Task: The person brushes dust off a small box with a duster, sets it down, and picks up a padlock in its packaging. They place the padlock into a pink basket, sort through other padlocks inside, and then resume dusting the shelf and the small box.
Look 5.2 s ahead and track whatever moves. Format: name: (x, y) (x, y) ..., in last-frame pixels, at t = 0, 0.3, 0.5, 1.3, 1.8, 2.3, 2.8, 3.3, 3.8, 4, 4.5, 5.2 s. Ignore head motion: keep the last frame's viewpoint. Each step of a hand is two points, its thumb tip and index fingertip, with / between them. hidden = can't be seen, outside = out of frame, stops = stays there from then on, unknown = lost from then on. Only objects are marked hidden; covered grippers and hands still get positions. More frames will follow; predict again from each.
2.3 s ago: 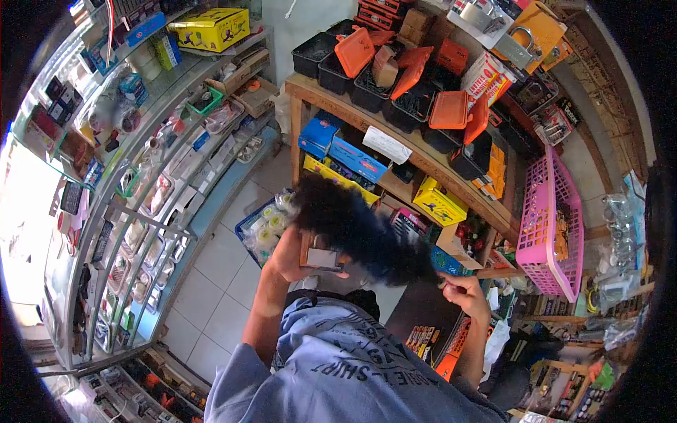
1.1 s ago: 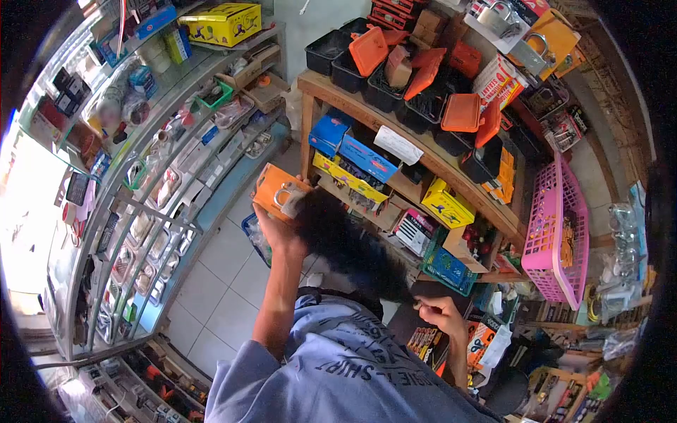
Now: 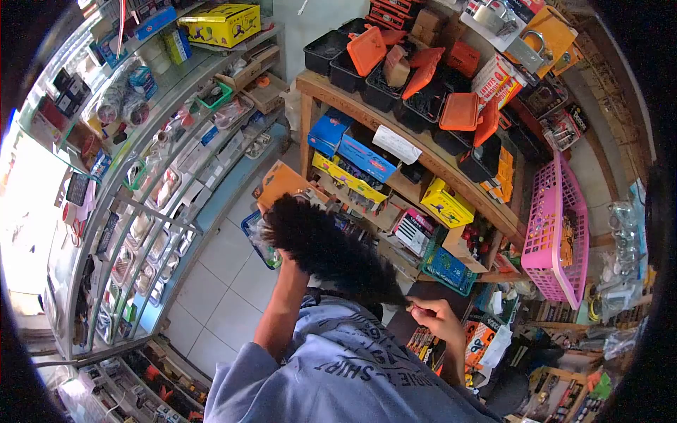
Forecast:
black feather duster with pink handle: (333, 252) (323, 238) (325, 240) (338, 226) (351, 222) (331, 240) (343, 221) (340, 229) (331, 242) (333, 240) (367, 214) (325, 247)
large padlock in orange pack: (284, 187) (306, 181) (303, 184) (299, 199) (296, 209) (303, 180) (294, 219) (300, 226) (311, 184) (315, 185) (322, 218) (323, 202)
left hand: (278, 205)/(300, 184) (290, 204)/(315, 184) (283, 204)/(309, 184) (275, 206)/(308, 187) (268, 204)/(303, 181) (307, 202)/(318, 184) (279, 206)/(308, 188) (280, 204)/(311, 187) (284, 208)/(316, 189) (281, 209)/(324, 188) (293, 206)/(319, 198) (290, 205)/(321, 188)
right hand: (411, 312)/(406, 298) (399, 307)/(394, 294) (403, 309)/(397, 296) (407, 305)/(403, 293) (412, 306)/(410, 289) (410, 312)/(407, 296) (410, 308)/(406, 291) (413, 307)/(408, 292) (414, 306)/(407, 296) (412, 305)/(407, 294) (426, 301)/(420, 291) (388, 320)/(385, 306)

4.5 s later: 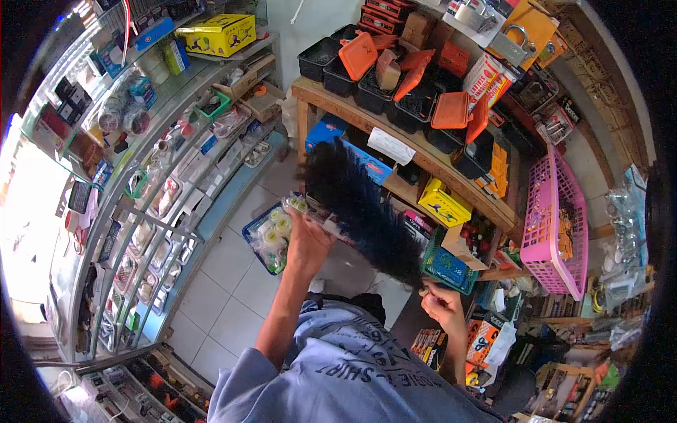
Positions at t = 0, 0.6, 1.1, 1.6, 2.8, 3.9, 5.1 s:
black feather duster with pink handle: (364, 215) (326, 248) (335, 247) (352, 229) (374, 231) (547, 209) (549, 206)
large padlock in orange pack: (319, 219) (320, 204) (323, 197) (307, 220) (321, 216) (335, 219) (339, 226)
left hand: (291, 208)/(317, 199) (289, 207)/(318, 190) (299, 208)/(327, 192) (289, 203)/(317, 188) (305, 196)/(335, 185) (310, 203)/(337, 194) (314, 210)/(342, 202)
right hand: (426, 297)/(419, 288) (389, 318)/(386, 305) (399, 311)/(396, 298) (401, 309)/(398, 296) (411, 308)/(404, 297) (505, 270)/(506, 256) (510, 274)/(506, 264)

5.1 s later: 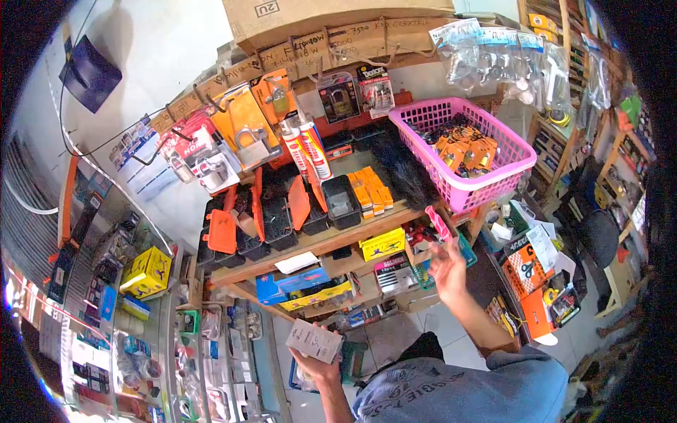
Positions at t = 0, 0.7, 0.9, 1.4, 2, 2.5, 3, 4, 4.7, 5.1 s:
large padlock in orange pack: (314, 341) (336, 291) (320, 243) (233, 149) (231, 148) (242, 137) (245, 134) stops
left hand: (289, 347)/(302, 326) (329, 300)/(316, 285) (289, 273)/(273, 240) (234, 183)/(224, 160) (225, 191)/(216, 168) (225, 190)/(217, 161) (226, 189)/(217, 162) (237, 196)/(221, 160) (351, 372)/(345, 362) (365, 358)/(361, 347)
right hand: (452, 240)/(444, 237) (356, 315)/(347, 298) (344, 266)/(333, 249) (265, 175)/(257, 166) (254, 158)/(247, 154) (262, 148)/(257, 145) (264, 144)/(263, 144) (267, 166)/(276, 156) (453, 291)/(435, 279) (497, 214)/(484, 204)

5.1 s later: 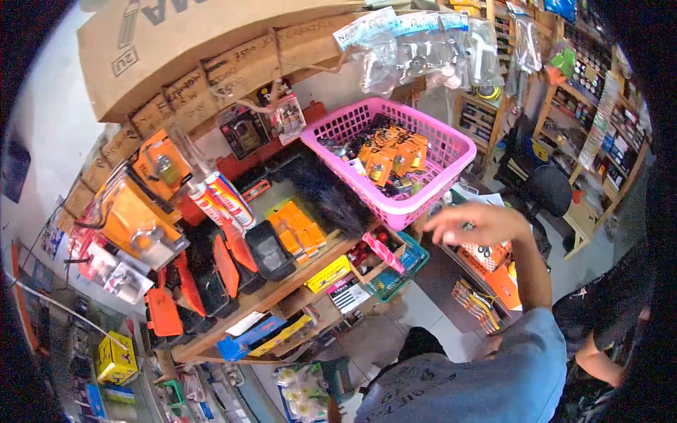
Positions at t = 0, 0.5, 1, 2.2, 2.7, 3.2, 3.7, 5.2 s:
small padlock in orange pack: hidden hidden (381, 166) (423, 140) (447, 164) (401, 329) (377, 293) (487, 231)
small padlock in orange pack: hidden hidden (367, 161) (396, 134) (412, 169) (374, 339) (351, 331) (422, 164)
left hand: (350, 379)/(341, 370) (369, 360)/(358, 355) (391, 357)/(380, 357) (397, 368)/(392, 374) (379, 369)/(378, 375) (347, 343)/(369, 303) (326, 325)/(356, 309) (422, 152)/(417, 146)
right hand: (448, 241)/(429, 230) (396, 152)/(403, 146) (383, 161)/(386, 152) (415, 124)/(419, 122) (450, 154)/(451, 156) (396, 324)/(395, 318) (379, 276)/(389, 268) (492, 218)/(499, 220)

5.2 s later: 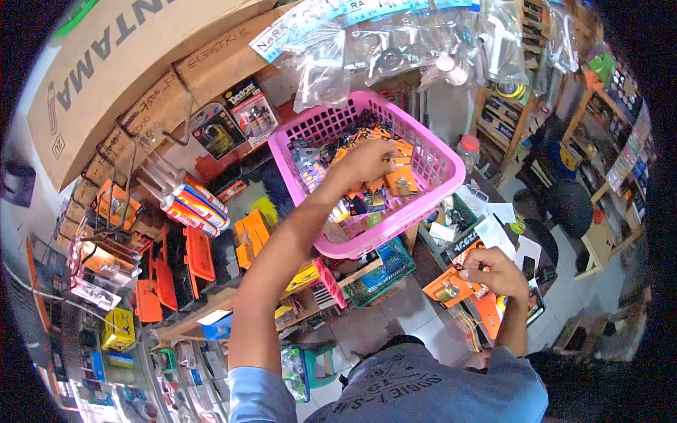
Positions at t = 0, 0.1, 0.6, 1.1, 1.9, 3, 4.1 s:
black feather duster with pink handle: (286, 206) (286, 206) (286, 206) (286, 206) (282, 275) (256, 356) (254, 341)
small padlock in orange pack: (450, 288) (440, 288) (400, 326) (317, 359) (244, 361) hidden (210, 362)
left hand: (398, 168)/(394, 160) (395, 160)/(393, 148) (335, 350)/(355, 336) (284, 356)/(331, 342) (224, 365)/(238, 345) (206, 361)/(207, 341) (196, 356)/(199, 335)
right hand: (460, 274)/(471, 276) (452, 276)/(461, 276) (409, 314)/(410, 310) (319, 319)/(322, 304) (323, 358)/(329, 354) (329, 368)/(322, 355) (329, 363)/(325, 352)

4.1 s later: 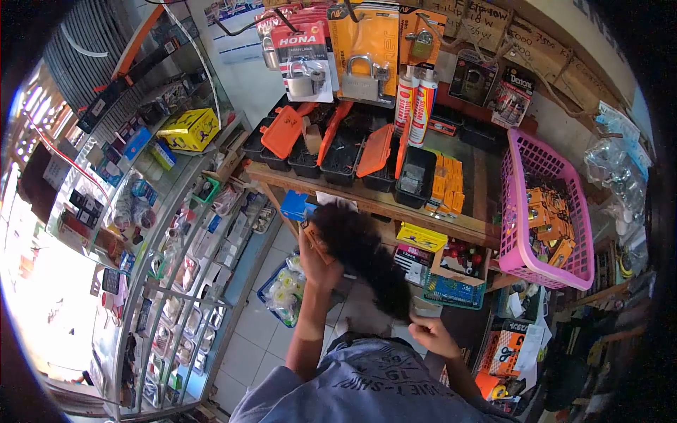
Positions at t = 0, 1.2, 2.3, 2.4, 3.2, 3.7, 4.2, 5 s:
black feather duster with pink handle: (363, 257) (347, 272) (350, 262) (354, 257) (362, 249) (354, 255) (343, 265) (358, 249)
small padlock in orange pack: (317, 243) (330, 222) hidden hidden (313, 229) (326, 222) (337, 217) (316, 240)
left hand: (308, 226)/(334, 210) (324, 230)/(339, 209) (309, 225)/(329, 202) (311, 224)/(330, 204) (311, 216)/(332, 200) (304, 218)/(331, 201) (318, 219)/(340, 204) (301, 223)/(326, 201)

